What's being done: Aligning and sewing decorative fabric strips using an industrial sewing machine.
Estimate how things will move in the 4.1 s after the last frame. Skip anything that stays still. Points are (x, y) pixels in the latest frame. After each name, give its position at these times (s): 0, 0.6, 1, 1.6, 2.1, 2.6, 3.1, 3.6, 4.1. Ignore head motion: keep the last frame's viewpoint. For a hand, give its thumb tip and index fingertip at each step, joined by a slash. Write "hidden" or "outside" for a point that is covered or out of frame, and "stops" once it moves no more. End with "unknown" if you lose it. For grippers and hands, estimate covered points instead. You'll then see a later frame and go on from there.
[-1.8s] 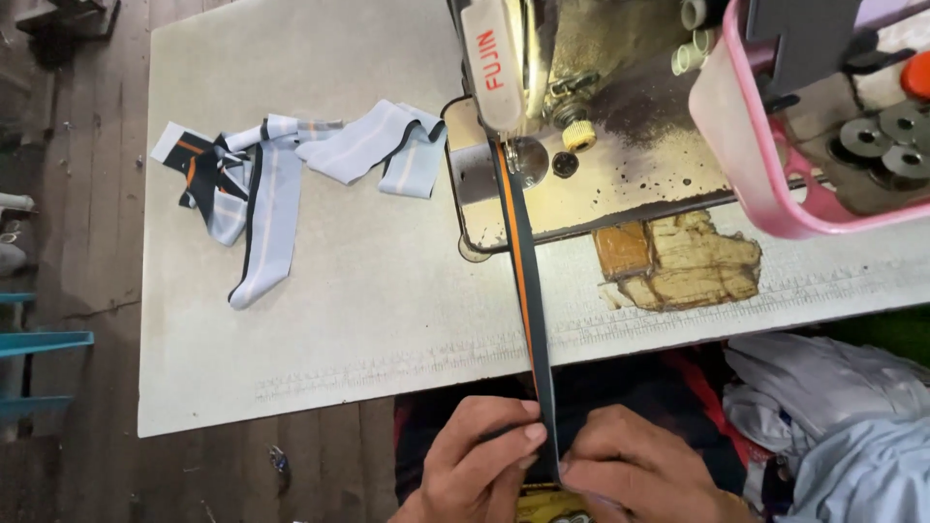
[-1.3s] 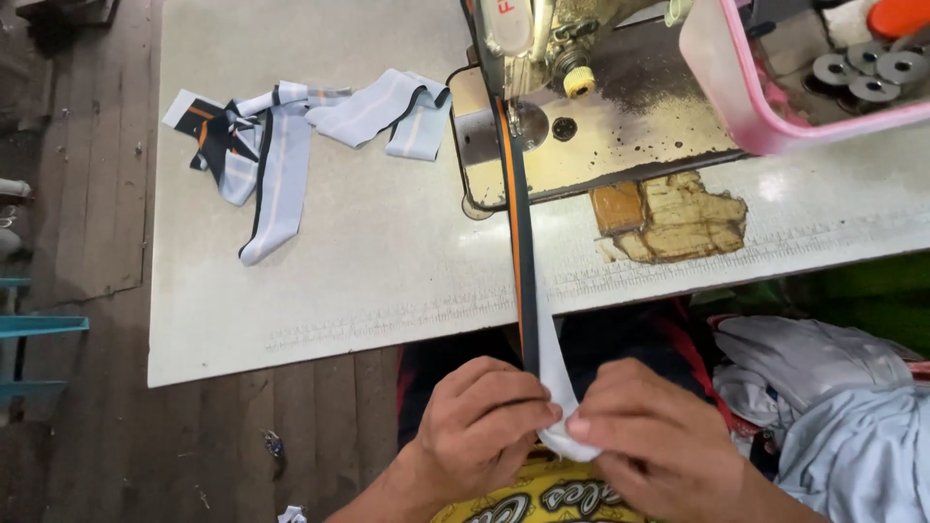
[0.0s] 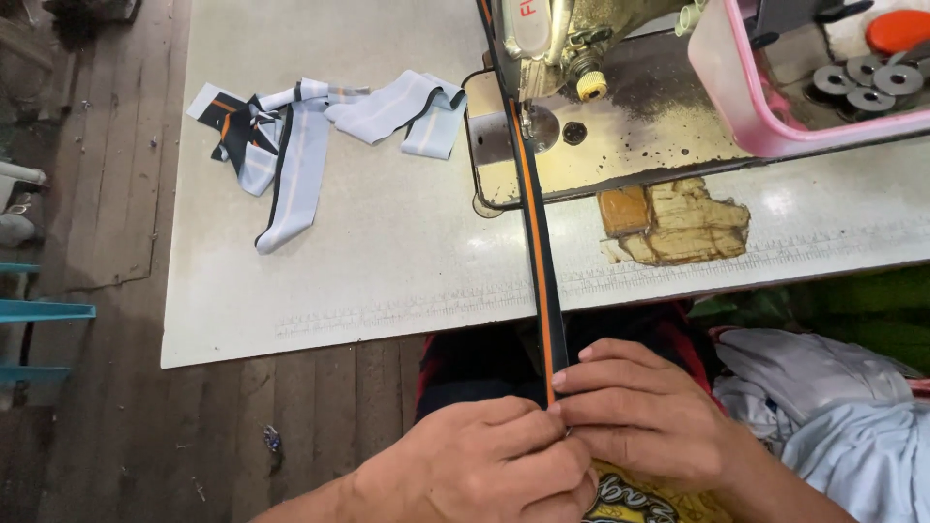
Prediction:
dark fabric strip with orange stripe: (533, 218) (526, 215) (523, 210) (522, 206) (523, 192) (523, 149) (533, 166) (536, 187) (537, 187)
left hand: (591, 478)/(581, 481) (532, 218)/(535, 194) (530, 228)/(520, 192) (529, 230)/(518, 186) (534, 235)/(518, 178) (532, 186)/(518, 136) (532, 139)/(498, 121) (520, 197)/(516, 158) (543, 223)/(531, 182)
right hand: (586, 447)/(562, 430) (555, 437)/(547, 433) (548, 429)/(534, 428) (554, 428)/(538, 432) (559, 410)/(547, 415) (544, 358)/(532, 360) (529, 299)/(527, 303) (550, 307)/(542, 303) (551, 312)/(555, 310)

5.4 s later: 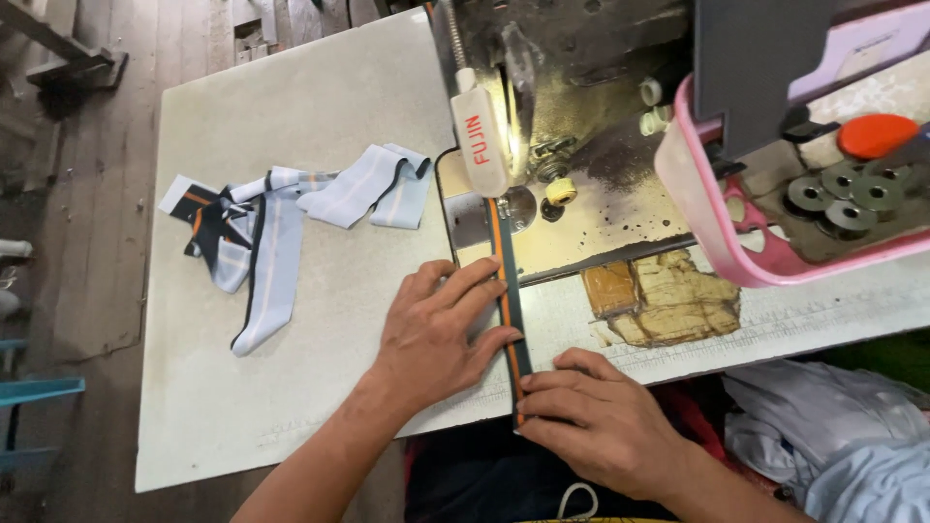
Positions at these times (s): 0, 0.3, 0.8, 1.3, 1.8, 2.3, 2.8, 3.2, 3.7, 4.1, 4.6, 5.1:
dark fabric strip with orange stripe: (509, 283) (505, 282) (508, 285) (509, 271) (511, 252) (514, 240) (510, 235) (497, 208) (476, 179) (473, 150) (469, 144) (466, 136)
left hand: (520, 331)/(504, 285) (519, 331)/(500, 276) (519, 322)/(502, 273) (517, 300)/(504, 251) (513, 251)/(498, 200) (509, 227)/(489, 193) (511, 260)/(503, 232) (509, 262)/(500, 234) (502, 256)/(495, 229) (502, 239)/(495, 208) (502, 256)/(502, 237) (504, 260)/(496, 264)
right hand: (523, 428)/(522, 426) (522, 428)/(522, 427) (521, 426)/(523, 425) (523, 393)/(516, 397) (521, 333)/(516, 339) (520, 327)/(515, 322) (550, 301)/(542, 287) (534, 279)/(520, 258) (533, 276)/(513, 255) (525, 261)/(504, 233) (543, 266)/(532, 262) (539, 271)/(534, 273)

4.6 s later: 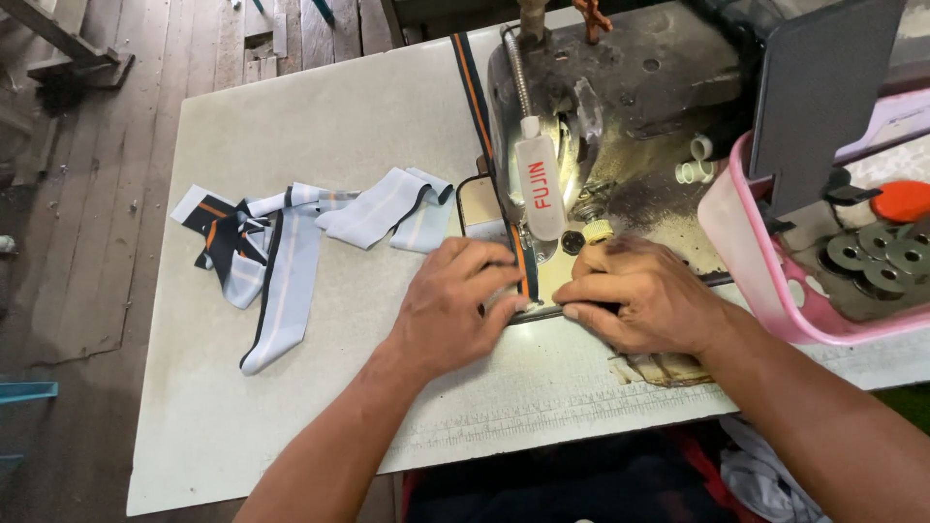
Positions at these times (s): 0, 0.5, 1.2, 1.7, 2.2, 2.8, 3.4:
dark fabric strip with orange stripe: (497, 182) (495, 174) (497, 176) (496, 175) (495, 171) (495, 171) (493, 162)
left hand: (524, 293)/(523, 274) (526, 297)/(517, 301) (525, 295)/(523, 303) (522, 297)/(519, 304) (523, 298)/(524, 301) (500, 293)/(515, 287) (525, 321)/(532, 296)
right hand: (566, 307)/(555, 302) (563, 312)/(556, 313) (558, 314)/(537, 302) (558, 313)/(540, 304) (559, 309)/(543, 302) (562, 312)/(533, 295) (561, 304)/(536, 292)

